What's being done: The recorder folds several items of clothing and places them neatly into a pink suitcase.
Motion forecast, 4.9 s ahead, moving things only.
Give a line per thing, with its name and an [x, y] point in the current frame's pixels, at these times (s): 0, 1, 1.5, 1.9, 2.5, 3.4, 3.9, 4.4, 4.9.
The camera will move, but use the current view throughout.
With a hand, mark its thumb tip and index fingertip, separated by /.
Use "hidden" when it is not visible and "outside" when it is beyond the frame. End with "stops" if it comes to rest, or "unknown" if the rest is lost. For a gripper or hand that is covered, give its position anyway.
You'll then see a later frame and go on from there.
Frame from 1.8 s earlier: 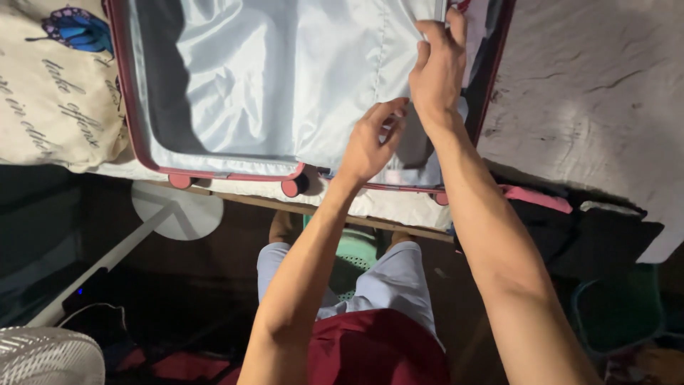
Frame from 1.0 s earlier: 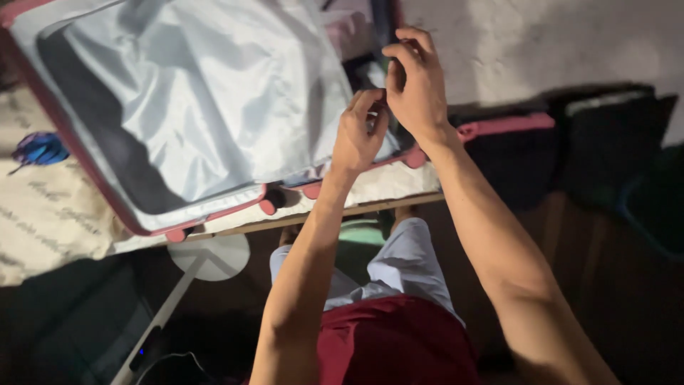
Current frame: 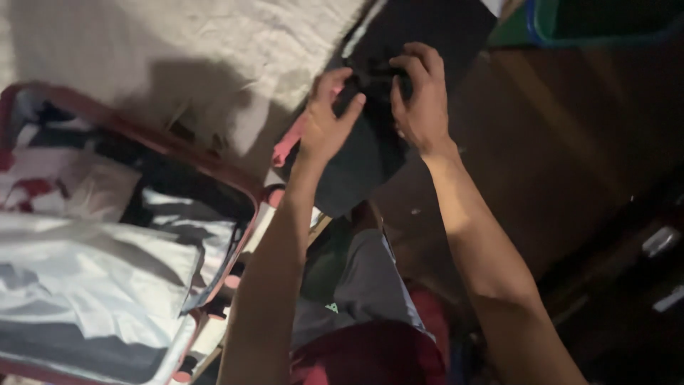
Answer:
folded black clothes stack with grey edge: [422, 48] [422, 48] [418, 33] [416, 31] [424, 27] [383, 4] [257, 52] [43, 223] outside
left hand: [361, 96]/[347, 69] [378, 78]/[353, 66] [367, 44]/[334, 31] [358, 52]/[337, 31] [371, 50]/[356, 35] [317, 31]/[308, 18] [220, 82]/[213, 56] [78, 204]/[80, 161] outside
right hand: [397, 77]/[396, 61] [415, 58]/outside [418, 42]/[462, 8] [432, 38]/[457, 28] [435, 48]/[445, 32] [413, 23]/outside [321, 44]/outside [183, 109]/[171, 50] [5, 225]/outside

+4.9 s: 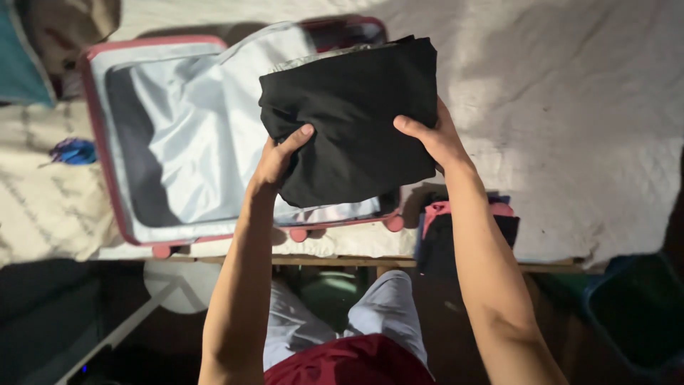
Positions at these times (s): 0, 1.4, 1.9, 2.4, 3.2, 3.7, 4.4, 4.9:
folded black clothes stack with grey edge: [351, 123] [156, 142] [155, 124] [141, 133] [159, 140] [157, 141] [135, 146] [135, 146]
left hand: [307, 130]/[307, 111] [110, 166]/[126, 160] [110, 140]/[122, 131] [118, 146]/[67, 121] [149, 139]/[123, 114] [146, 138]/[122, 112] [154, 148]/[122, 117] [216, 151]/[198, 115]
right hand: [397, 123]/[407, 90] [184, 120]/[189, 96] [194, 115]/[200, 94] [173, 131]/[166, 92] [159, 147]/[158, 108] [157, 146]/[158, 107] [170, 147]/[156, 113] [235, 150]/[222, 112]

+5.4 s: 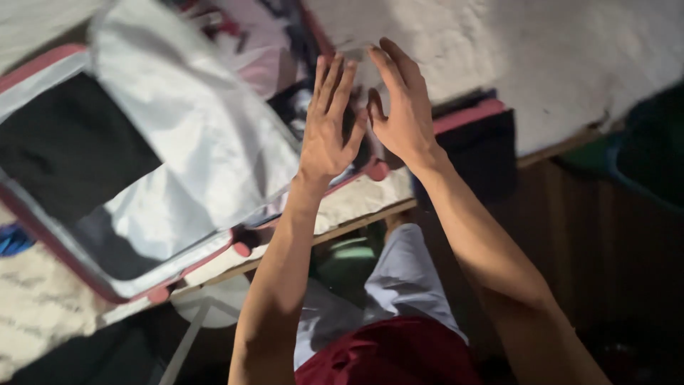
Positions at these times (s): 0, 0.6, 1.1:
folded black and pink clothes stack: [467, 153] [467, 153] [436, 147]
left hand: [361, 115]/[349, 63] [428, 173]/[404, 120] [408, 172]/[380, 153]
right hand: [377, 97]/[372, 47] [460, 143]/[495, 98] [446, 152]/[493, 114]

